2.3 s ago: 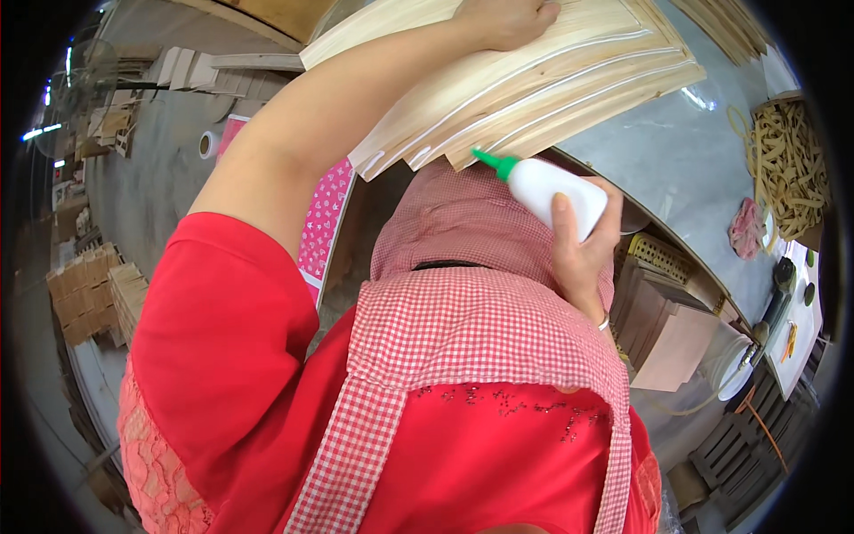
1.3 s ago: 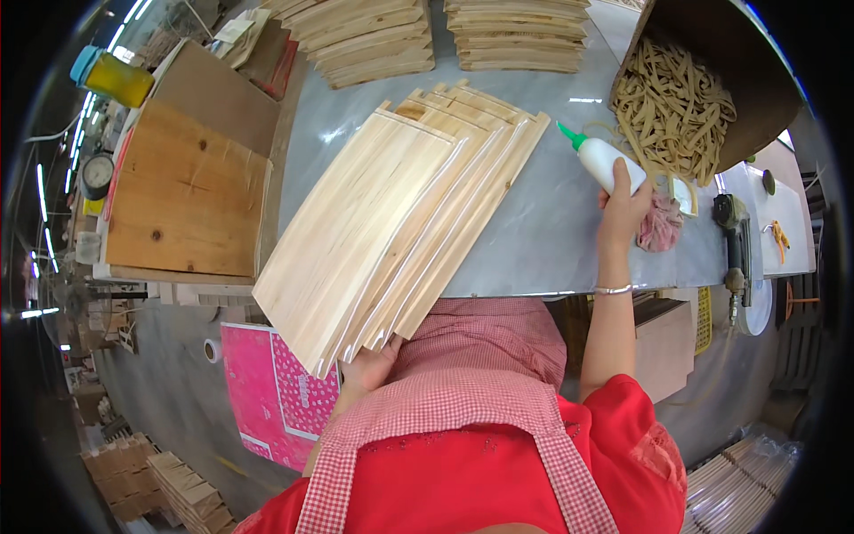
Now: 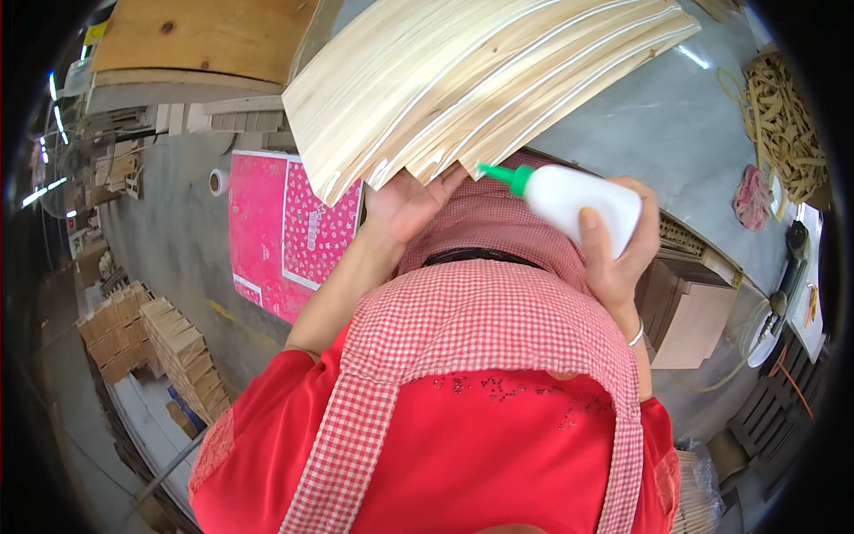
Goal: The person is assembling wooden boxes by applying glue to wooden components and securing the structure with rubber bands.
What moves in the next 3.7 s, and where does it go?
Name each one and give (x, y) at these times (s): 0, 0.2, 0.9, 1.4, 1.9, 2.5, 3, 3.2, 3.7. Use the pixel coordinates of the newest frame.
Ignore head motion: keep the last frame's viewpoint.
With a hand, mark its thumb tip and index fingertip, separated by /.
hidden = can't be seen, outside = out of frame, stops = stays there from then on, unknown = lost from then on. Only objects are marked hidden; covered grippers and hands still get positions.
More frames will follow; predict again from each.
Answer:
white glue bottle with green nozzle: (574, 203) (559, 201) (771, 262) (762, 255) (767, 260) stops
pink rag: (753, 199) (753, 199) (753, 199) (753, 199) (723, 168) (805, 230) (773, 226) (793, 258) (720, 207)
pale tapered wooden panel: (387, 80) (385, 78) (418, 39) (411, 30) (418, 37) (404, 31) (400, 36) (426, 39) (442, 55)
tapered wooden panel with knots near its end: (474, 83) (472, 82) (490, 43) (489, 47) (486, 49) (487, 41) (466, 49) (497, 58) (523, 92)
tapered wooden panel with dark streak: (520, 88) (519, 86) (534, 53) (533, 57) (528, 57) (525, 51) (515, 59) (535, 68) (552, 99)
tapered wooden panel with small dark knots: (567, 96) (558, 95) (600, 70) (592, 71) (589, 70) (580, 67) (581, 76) (592, 83) (592, 100)
left hand: (385, 140)/(432, 128) (387, 138)/(434, 124) (368, 143)/(398, 125) (358, 149)/(385, 130) (366, 144)/(394, 130) (357, 144)/(385, 129) (364, 146)/(386, 133) (378, 148)/(406, 134) (323, 152)/(359, 131)
right hand: (583, 208)/(612, 183) (568, 209)/(593, 182) (765, 266)/(771, 282) (758, 259)/(762, 278) (717, 179)/(721, 171) (802, 241)/(809, 233) (774, 236)/(775, 227) (793, 261)/(797, 254) (716, 207)/(733, 199)

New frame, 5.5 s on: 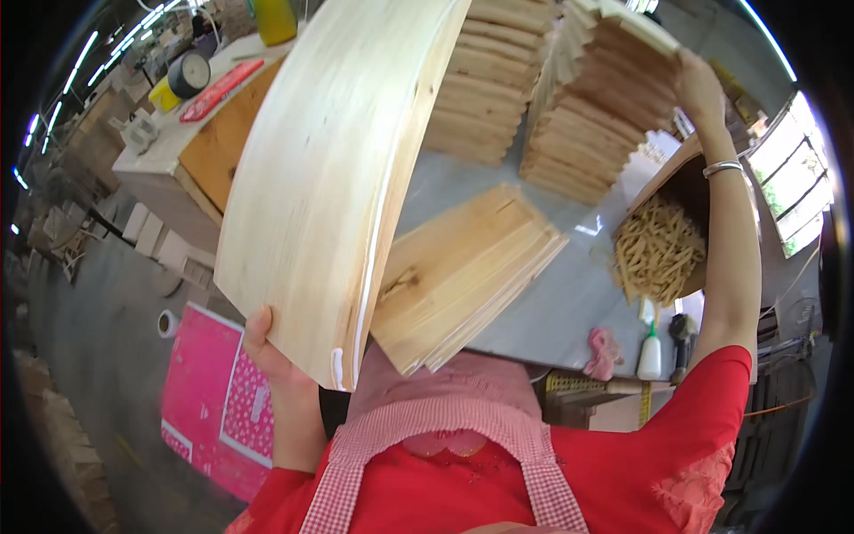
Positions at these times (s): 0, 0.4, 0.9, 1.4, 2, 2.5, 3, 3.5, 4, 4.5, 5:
pale tapered wooden panel: (327, 174) (311, 234) (296, 282) (356, 253) (412, 245) (449, 250) (465, 258) (450, 244) (446, 253) (446, 237) (439, 230)
tapered wooden panel with dark streak: (454, 274) (456, 270) (374, 237) (359, 224) stops
tapered wooden panel with small dark knots: (494, 304) (494, 304) (494, 304) (512, 312) (514, 285) (509, 278) (510, 286) (497, 287) stops
thin square plywood piece: (618, 422) (618, 422) (618, 422) (618, 422) (618, 422) (618, 422) (618, 422) (618, 422) (632, 433) (571, 191) (524, 172)
left hand: (255, 309)/(285, 265) (239, 331)/(268, 282) (231, 378)/(258, 333) (284, 347)/(303, 304) (398, 325)/(371, 299) (427, 330)/(413, 309) (425, 339)/(419, 319) (419, 324)/(402, 297) (416, 327)/(402, 305) (418, 334)/(409, 313) (411, 342)/(401, 326)
right hand: (680, 64)/(677, 49) (375, 344)/(391, 293) (312, 323)/(311, 297) (485, 388)/(473, 356) (498, 365)/(482, 327) (497, 365)/(482, 326) (494, 373)/(500, 336) (614, 354)/(633, 350) (633, 452)/(636, 447) (596, 201)/(595, 192) (539, 167)/(537, 163)

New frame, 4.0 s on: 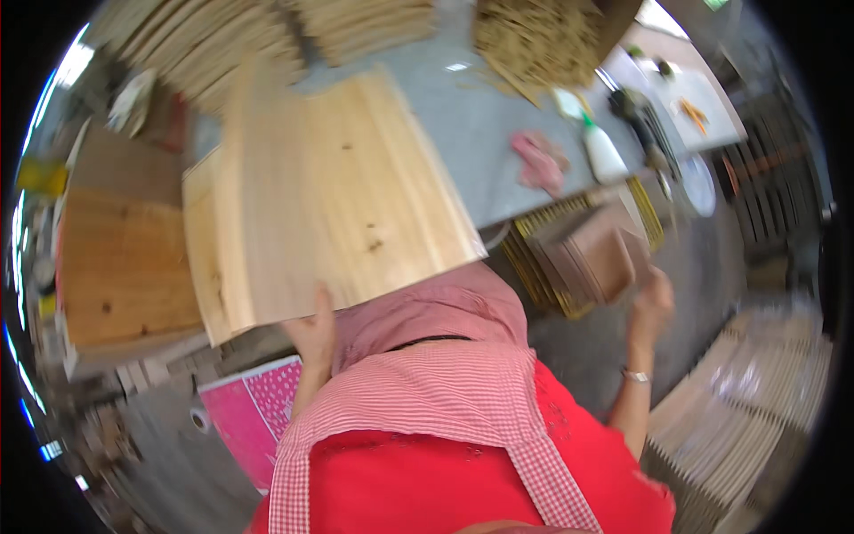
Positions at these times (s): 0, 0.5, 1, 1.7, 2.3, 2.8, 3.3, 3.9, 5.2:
pale tapered wooden panel: (267, 214) (247, 206) (241, 202) (262, 202) (273, 181) (265, 192) (265, 192) (296, 205) (305, 210)
tapered wooden panel with knots near its end: hidden hidden hidden hidden hidden hidden outside (488, 105) (440, 121)
thin square plywood piece: (635, 258) (346, 44) (306, 64) (307, 63) (300, 57) (304, 52) (304, 52) (322, 53) (315, 61)
left hand: (317, 286)/(293, 275) (321, 292)/(301, 278) (323, 303)/(307, 293) (345, 306)/(327, 294) (349, 298)/(331, 286) (321, 340)/(274, 307) (197, 131)/(183, 122) (283, 43)/(287, 31) (290, 49)/(292, 55)
right hand: (649, 280)/(649, 271) (398, 27)/(391, 20) (331, 42)/(328, 40) (314, 47)/(322, 34) (316, 55)/(322, 35) unknown

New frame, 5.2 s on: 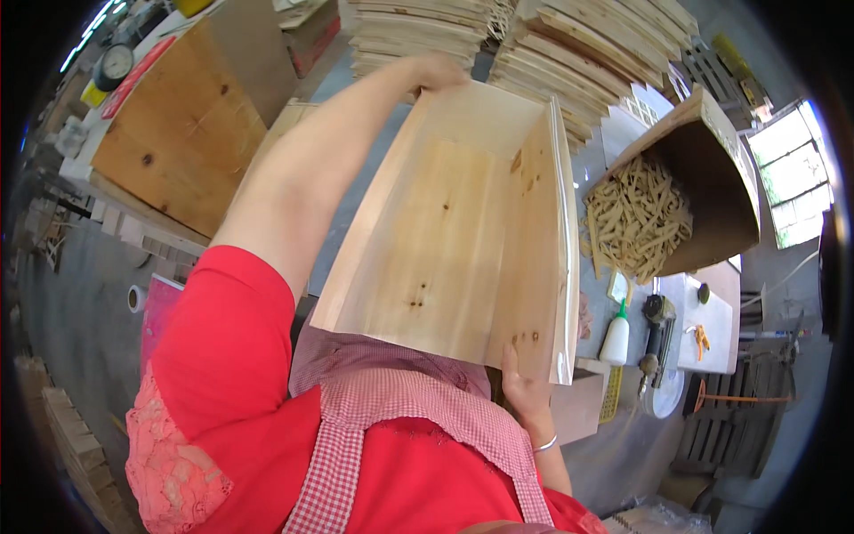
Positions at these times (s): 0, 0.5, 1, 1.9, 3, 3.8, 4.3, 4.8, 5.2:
pale tapered wooden panel: (376, 220) (382, 187) (382, 187) (382, 187) (393, 181) (351, 294) (353, 315) (358, 325) (348, 323)
tapered wooden panel with knots near its end: (536, 247) (544, 229) (534, 259) (534, 259) (534, 259) (534, 259) (513, 350) (509, 361) (517, 369)
tapered wooden panel with dark streak: (287, 123) (287, 123) (280, 160) (511, 17) (473, 198) (483, 238) (490, 260) (502, 261) (492, 245)
tapered wooden panel with small dark knots: (440, 247) (440, 247) (440, 247) (440, 247) (440, 247) (440, 247) (428, 321) (427, 337) (428, 343)
thin square plywood piece: (480, 117) (498, 114) (498, 114) hidden hidden hidden hidden hidden hidden
left hand: (466, 86)/(461, 90) (246, 281)/(253, 281) (240, 220)/(248, 212) (421, 287)/(435, 241) (364, 311)/(362, 249) (336, 292)/(340, 250) (333, 296)/(336, 251) (316, 306)/(323, 260) (318, 310)/(327, 263)
right hand: (507, 348)/(514, 337) (562, 328)/(565, 305) (561, 331)/(570, 316) (518, 374)/(498, 335) (531, 319)/(502, 273) (479, 312)/(483, 287) (549, 364)/(583, 330) (546, 363)/(571, 336) (599, 260)/(603, 258)

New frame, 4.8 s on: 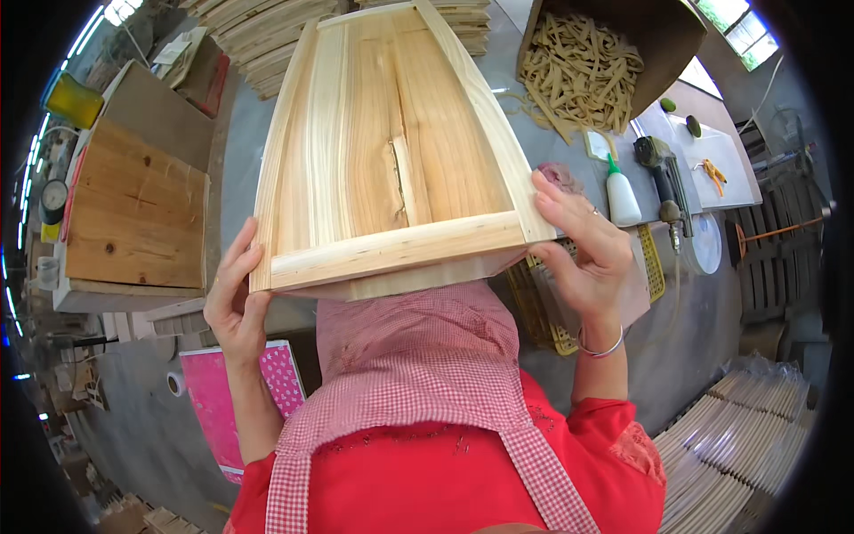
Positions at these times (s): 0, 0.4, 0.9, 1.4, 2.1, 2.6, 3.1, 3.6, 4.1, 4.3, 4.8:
pale tapered wooden panel: (314, 291) (316, 297) (312, 294) (237, 373) (316, 273) (321, 272) (309, 289) (315, 294) (314, 290) (313, 288) (314, 280)
tapered wooden panel with knots near its end: (500, 264) (507, 266) (499, 265) (418, 312) (526, 235) (518, 241) (496, 251) (458, 268) (384, 301) (421, 291) (423, 276)
tapered wooden panel with dark streak: (390, 147) (382, 141) (352, 150) (251, 270) (403, 166) (392, 146) (371, 133) (366, 130) (288, 173) (333, 167) (337, 171)
tapered wooden panel with small dark knots: (414, 280) (413, 284) (400, 283) (344, 326) (415, 259) (413, 263) (367, 280) (366, 285) (329, 315) (349, 300) (358, 291)
tan rubber band: hidden (566, 126) (619, 69) (341, 402) (417, 160) (418, 170) (387, 199) (393, 91) (403, 126) (344, 155) (346, 81)
left hand: (269, 291)/(259, 247) (270, 294)/(263, 248) (284, 287)/(260, 235) (268, 487)/(257, 464) (323, 322)/(331, 293) (338, 305)/(333, 282) (547, 245)/(565, 215) (550, 253)/(554, 238) (311, 286)/(269, 247) (306, 296)/(269, 240) (311, 289)/(281, 235)
right hand: (531, 243)/(539, 198) (564, 134)/(569, 131) (614, 55)/(616, 53) (426, 409)/(438, 383) (536, 266)/(539, 265) (525, 218)/(530, 190) (528, 220)/(526, 199) (479, 33)/(484, 37) (496, 57)/(494, 49) (339, 141)/(331, 124) (345, 88)/(344, 78)

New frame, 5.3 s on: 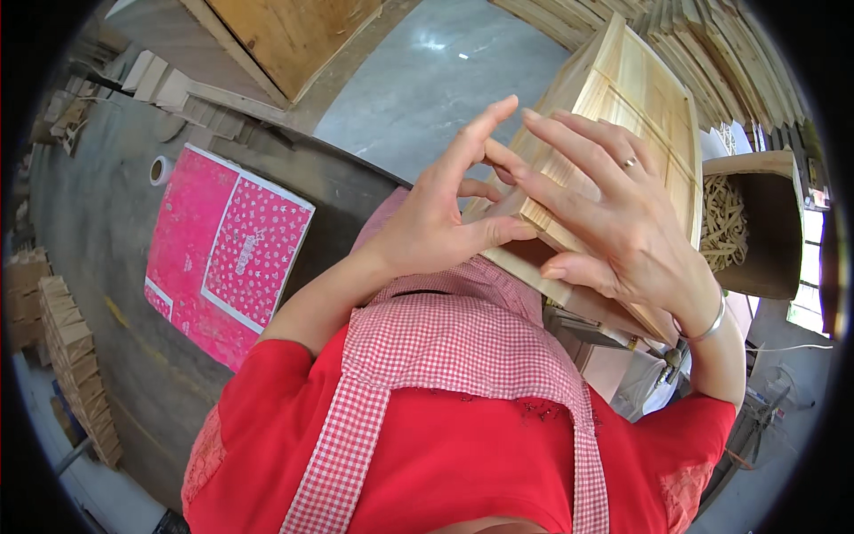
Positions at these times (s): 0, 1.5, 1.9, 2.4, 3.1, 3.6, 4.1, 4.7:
pale tapered wooden panel: (540, 127) (486, 225) (486, 225) (486, 225) (486, 225) (486, 225) (449, 186) (478, 183)
tapered wooden panel with knots near its end: (614, 318) (605, 308) (605, 308) (605, 308) (605, 308) (605, 308) (608, 297) (617, 287)
tapered wooden panel with dark streak: (638, 133) (620, 184) (620, 184) (620, 184) (620, 184) (620, 184) (595, 181) (631, 189)
tapered wooden panel with small dark knots: (527, 263) (526, 264) (526, 264) (526, 264) (526, 264) (526, 264) (521, 240) (532, 230)
tan rubber band: hidden hidden hidden (793, 244) (573, 347) (540, 192) (585, 198) (608, 200)
left hand: (529, 235)/(505, 103) (813, 184)/(787, 178) (699, 101)/(659, 65) (695, 288)/(786, 233) (514, 379)/(517, 374) (405, 193)/(401, 189) (400, 215)/(431, 206) (415, 209)/(448, 203)
right hand: (543, 279)/(531, 174) (705, 261)/(711, 255) (640, 200)/(642, 197) (741, 211)/(739, 204) (597, 356)/(617, 358) (648, 349)/(643, 360) (577, 311)/(581, 313) (588, 305)/(594, 299)

